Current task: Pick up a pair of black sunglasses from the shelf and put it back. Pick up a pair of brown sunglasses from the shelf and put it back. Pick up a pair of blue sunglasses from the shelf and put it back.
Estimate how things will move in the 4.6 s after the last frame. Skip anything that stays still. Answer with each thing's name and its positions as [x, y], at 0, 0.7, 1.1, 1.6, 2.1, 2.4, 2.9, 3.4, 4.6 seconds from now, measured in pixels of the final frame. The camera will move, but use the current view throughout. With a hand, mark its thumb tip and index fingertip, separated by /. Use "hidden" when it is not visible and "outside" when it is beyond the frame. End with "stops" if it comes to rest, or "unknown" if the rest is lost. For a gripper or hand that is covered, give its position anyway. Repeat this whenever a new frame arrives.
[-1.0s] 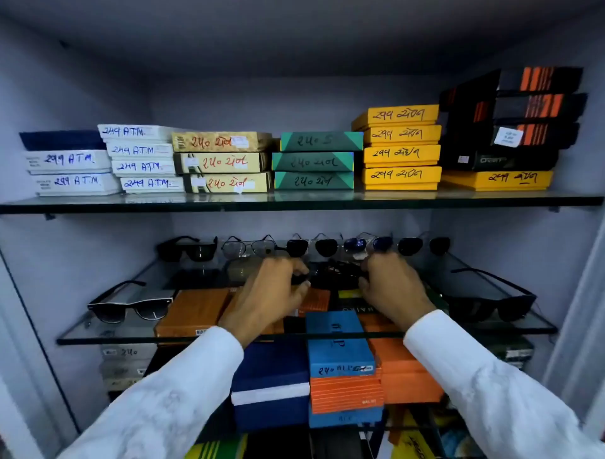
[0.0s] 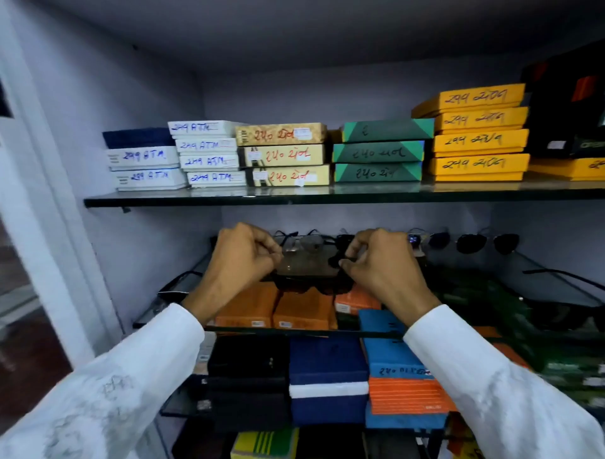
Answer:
square brown-lens sunglasses: [310, 282] [278, 300] [292, 300] stops
dark rounded sunglasses: hidden hidden [333, 262] [353, 233] [379, 248] [384, 268] [379, 289] [369, 301] [375, 300]
thin-framed dark sunglasses: hidden hidden hidden hidden hidden hidden hidden [388, 266] [449, 269]
left hand: [276, 258]/[279, 256] [267, 274]/[255, 279] [297, 255]/[287, 259] [341, 234]/[335, 252] [366, 239]/[369, 249] [374, 255]/[364, 271] [352, 252]/[345, 249] [351, 276]/[341, 272] [416, 249]/[409, 246]
right hand: [342, 262]/[349, 260] [317, 265]/[331, 276] [336, 261]/[355, 266] [351, 249]/[363, 244] [388, 246]/[383, 237] [396, 255]/[390, 245] [410, 265]/[414, 263] [404, 271]/[414, 281] [485, 247]/[486, 245]

